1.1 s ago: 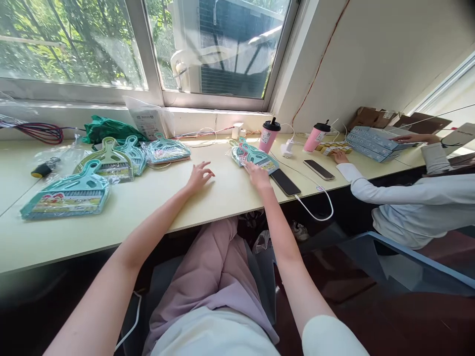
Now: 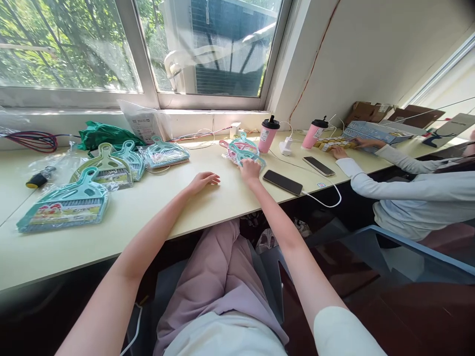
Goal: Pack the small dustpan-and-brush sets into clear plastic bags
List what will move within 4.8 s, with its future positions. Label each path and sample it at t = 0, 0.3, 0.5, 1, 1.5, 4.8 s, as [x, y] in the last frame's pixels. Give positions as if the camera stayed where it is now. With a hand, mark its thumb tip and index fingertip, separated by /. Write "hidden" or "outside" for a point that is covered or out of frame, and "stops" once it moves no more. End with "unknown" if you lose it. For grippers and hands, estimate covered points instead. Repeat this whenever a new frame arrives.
teal dustpan: [247, 154] [214, 165] [196, 161] [203, 163] [196, 163] [191, 170]
left hand: [218, 175]/[219, 179] [205, 165]/[204, 165] [187, 158]/[183, 159] [195, 162]/[192, 164] [188, 164]/[184, 166] [177, 162]/[172, 168]
right hand: [241, 166]/[240, 164] [194, 184]/[195, 175] [242, 180]/[242, 161] [269, 174]/[278, 169] [191, 178]/[187, 176] unknown

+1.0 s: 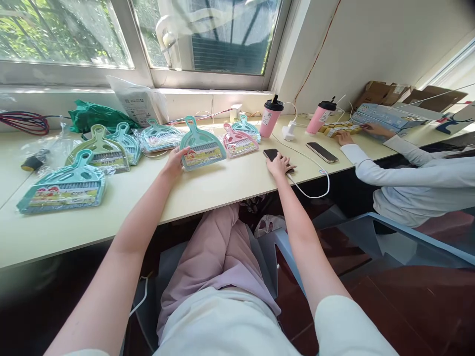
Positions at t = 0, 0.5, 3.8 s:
teal dustpan: [200, 147] [193, 148] [188, 154]
left hand: [192, 146]/[189, 149] [185, 148]/[181, 150] [174, 147]/[168, 153]
right hand: [269, 159]/[278, 154] [188, 163]/[184, 161] unknown

